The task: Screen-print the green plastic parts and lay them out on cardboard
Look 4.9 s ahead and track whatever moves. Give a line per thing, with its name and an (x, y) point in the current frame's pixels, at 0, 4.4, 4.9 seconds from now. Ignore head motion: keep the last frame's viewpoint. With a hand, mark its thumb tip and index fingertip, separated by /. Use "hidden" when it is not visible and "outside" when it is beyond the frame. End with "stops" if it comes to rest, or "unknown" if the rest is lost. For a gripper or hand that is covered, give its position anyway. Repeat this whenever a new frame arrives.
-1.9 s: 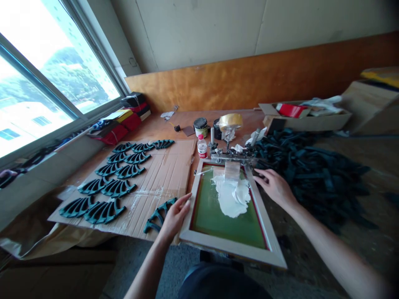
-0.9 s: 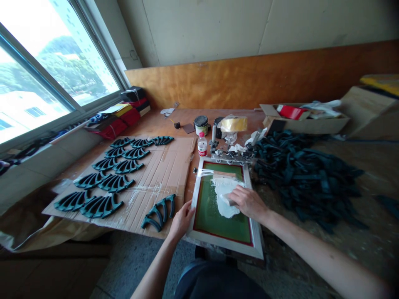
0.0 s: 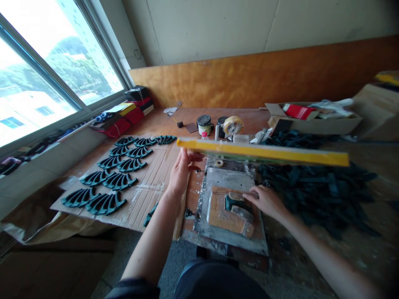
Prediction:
screen-printing frame with green mesh: (249, 155) (246, 169) (262, 155)
left hand: (184, 147)/(197, 151) (168, 156)/(167, 151) (189, 155)/(194, 154)

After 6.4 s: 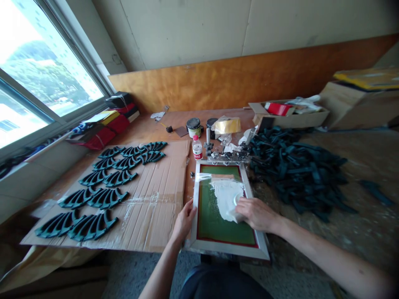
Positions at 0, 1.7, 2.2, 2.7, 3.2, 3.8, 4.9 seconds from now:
screen-printing frame with green mesh: (226, 206) (240, 147) (240, 147) (232, 207) (225, 207) (227, 208) (239, 146)
small ink squeegee: (238, 209) (227, 139) (227, 139) (227, 139) (234, 209) (231, 174) hidden
green plastic part: hidden (180, 189) (177, 198) stops
green plastic part: hidden (282, 185) (244, 198) hidden hidden hidden (162, 199)
left hand: (195, 207)/(194, 201) (185, 194)/(185, 200) (181, 176)/(180, 180) (188, 193)/(192, 192) (194, 208)/(193, 200) (194, 204)/(191, 195) (170, 196)/(173, 206)
right hand: (240, 212)/(239, 216) (283, 185)/(274, 183) (252, 198)/(243, 193) unknown

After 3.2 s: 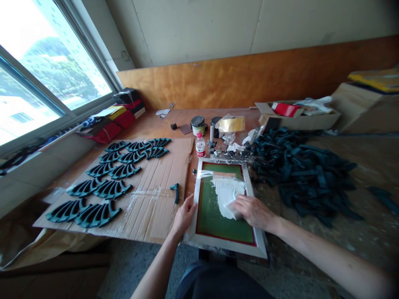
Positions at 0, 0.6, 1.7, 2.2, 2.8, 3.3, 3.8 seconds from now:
screen-printing frame with green mesh: (225, 204) (227, 206) (243, 145) (243, 145) (228, 205) stops
small ink squeegee: (234, 207) (233, 173) hidden hidden (234, 172) (234, 208) (233, 203)
green plastic part: hidden hidden (288, 196) (231, 201) hidden hidden hidden
left hand: (195, 204)/(193, 196) (195, 199)/(192, 190) (171, 191)/(174, 200) (179, 167)/(181, 172) (192, 197)/(194, 193) (195, 206)/(194, 198) (196, 205)/(193, 196)
right hand: (239, 205)/(237, 209) (233, 176)/(230, 163) (293, 195)/(283, 193) (237, 203)/(228, 197) (257, 185)/(250, 178) (242, 207)/(239, 212) (236, 205)/(231, 204)

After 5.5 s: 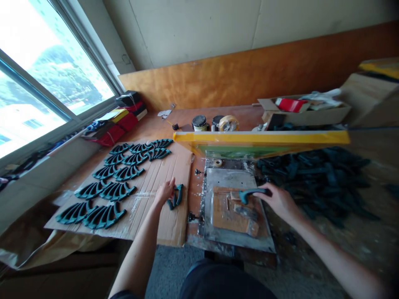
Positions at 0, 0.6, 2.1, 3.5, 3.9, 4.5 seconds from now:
screen-printing frame with green mesh: (246, 144) (234, 203) (246, 155) (246, 142) (232, 205) (229, 204)
small ink squeegee: hidden (234, 165) (234, 165) (234, 165) (234, 165) (240, 213)
green plastic part: (252, 194) hidden (162, 207) stops
left hand: (175, 177)/(177, 187) (190, 192)/(195, 189) (179, 152)/(193, 157) (177, 151)/(187, 148) (191, 201)/(194, 195) (198, 210)/(195, 201)
right hand: (255, 192)/(258, 192) (263, 194)/(261, 192) (252, 184)/(257, 186) (247, 208)/(235, 202) (265, 191)/(260, 188) (250, 213)/(245, 219)

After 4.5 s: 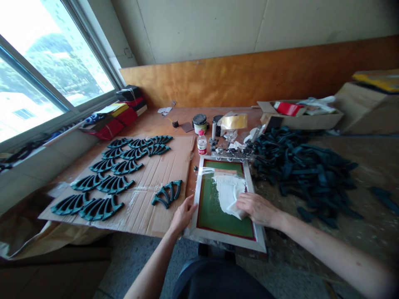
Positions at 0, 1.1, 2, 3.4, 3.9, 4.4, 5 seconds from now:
screen-printing frame with green mesh: (225, 200) (246, 139) (256, 140) (256, 140) (256, 140) (231, 191) (225, 201)
small ink squeegee: (236, 208) hidden hidden hidden (234, 147) (234, 147) (237, 183)
green plastic part: (178, 189) hidden (178, 188) (166, 163) (162, 160) stops
green plastic part: (172, 191) hidden (172, 190) (160, 161) stops
green plastic part: (167, 194) hidden (167, 194) (154, 159) stops
green plastic part: (161, 200) hidden (162, 197) (149, 159) stops
green plastic part: hidden (235, 198) (157, 204) (143, 161) stops
green plastic part: hidden hidden (276, 200) hidden (229, 197) hidden hidden
left hand: (196, 204)/(194, 196) (183, 143)/(195, 145) (158, 204)/(163, 212) (160, 167)/(157, 163) (169, 155)/(167, 152) (189, 169)/(197, 175) (196, 199)/(195, 191)
right hand: (246, 207)/(241, 213) (243, 196)/(248, 197) (273, 204)/(275, 199) unknown

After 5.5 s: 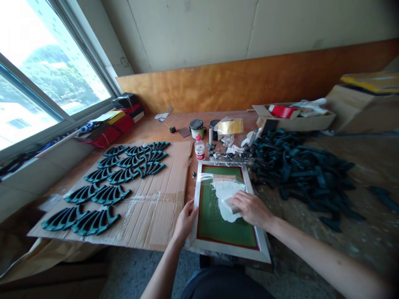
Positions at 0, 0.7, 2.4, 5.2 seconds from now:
screen-printing frame with green mesh: (227, 208) (243, 168) (231, 207) (240, 145)
small ink squeegee: (233, 203) (234, 148) (234, 148) hidden
left hand: (196, 208)/(195, 201) (180, 161)/(193, 162) (189, 189)/(194, 189) (178, 157)/(187, 158)
right hand: (241, 209)/(236, 212) (254, 180)/(257, 181) (259, 191)/(251, 187) (243, 208)/(233, 203)

